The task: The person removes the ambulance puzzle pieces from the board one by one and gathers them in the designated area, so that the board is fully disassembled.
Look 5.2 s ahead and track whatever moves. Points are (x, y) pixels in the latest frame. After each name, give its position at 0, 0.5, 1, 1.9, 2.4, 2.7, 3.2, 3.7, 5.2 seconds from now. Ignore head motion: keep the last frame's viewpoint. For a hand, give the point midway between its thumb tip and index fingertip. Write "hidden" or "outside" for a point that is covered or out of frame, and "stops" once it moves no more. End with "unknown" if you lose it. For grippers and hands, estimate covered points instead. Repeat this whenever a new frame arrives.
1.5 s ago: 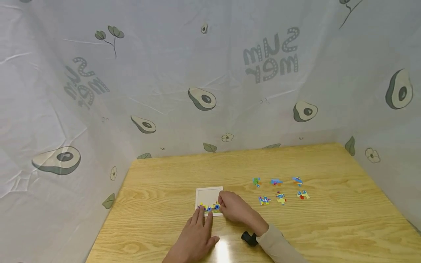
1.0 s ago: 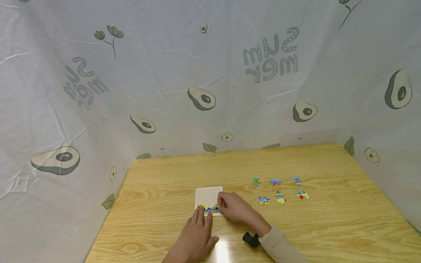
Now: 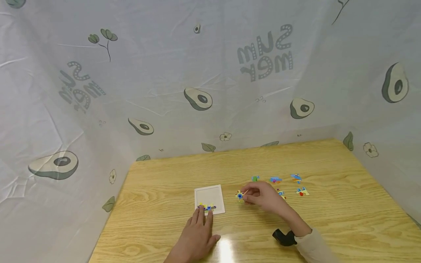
yellow corner puzzle piece with blue wheel: (240, 196) (263, 194) (284, 201) (310, 204) stops
right hand: (245, 195) (268, 192) (289, 198) (316, 203) (316, 205) (318, 206) (318, 203) (298, 189) (214, 206)

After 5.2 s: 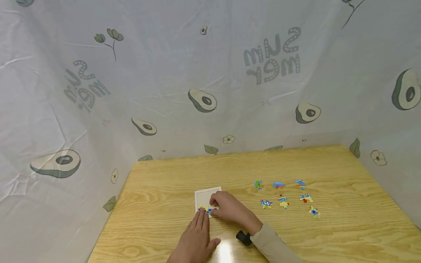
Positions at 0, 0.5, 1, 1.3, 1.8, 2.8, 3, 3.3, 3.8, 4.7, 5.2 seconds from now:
yellow puzzle piece with blue wheel and dark tab: (209, 210) (210, 211) (210, 211) (210, 210) (210, 210) (211, 202) (216, 199) (225, 198) (247, 200) (282, 215) (289, 217)
right hand: (215, 210) (217, 211) (217, 211) (217, 211) (217, 211) (219, 198) (223, 198) (235, 195) (256, 197) (292, 214) (299, 217)

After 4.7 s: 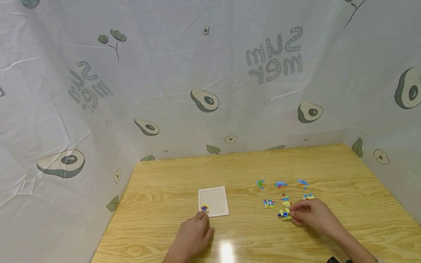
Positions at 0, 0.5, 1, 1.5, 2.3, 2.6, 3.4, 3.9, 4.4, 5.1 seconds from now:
yellow puzzle piece with blue wheel and dark tab: (285, 214) (292, 216) stops
left hand: (214, 224) (214, 224) (214, 223) (214, 223) (214, 224) (214, 223) (212, 222) (206, 228) (208, 230) (209, 232)
right hand: (294, 213) (302, 217) (302, 217) (301, 219) (282, 202) (241, 208) (210, 210) stops

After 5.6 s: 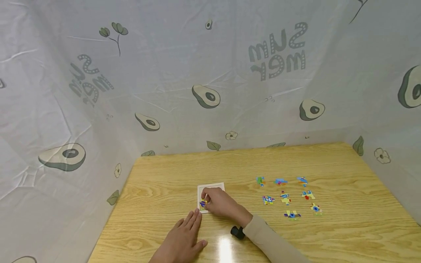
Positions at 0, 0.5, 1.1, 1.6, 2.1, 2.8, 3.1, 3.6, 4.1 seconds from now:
yellow puzzle piece with dark blue and red patch: (203, 204) (203, 205) (203, 207) (218, 204) (243, 205) (264, 216) (269, 216) (272, 216) (273, 215)
right hand: (209, 203) (208, 201) (209, 205) (223, 201) (248, 203) (269, 214) (274, 215) (278, 214) (278, 214)

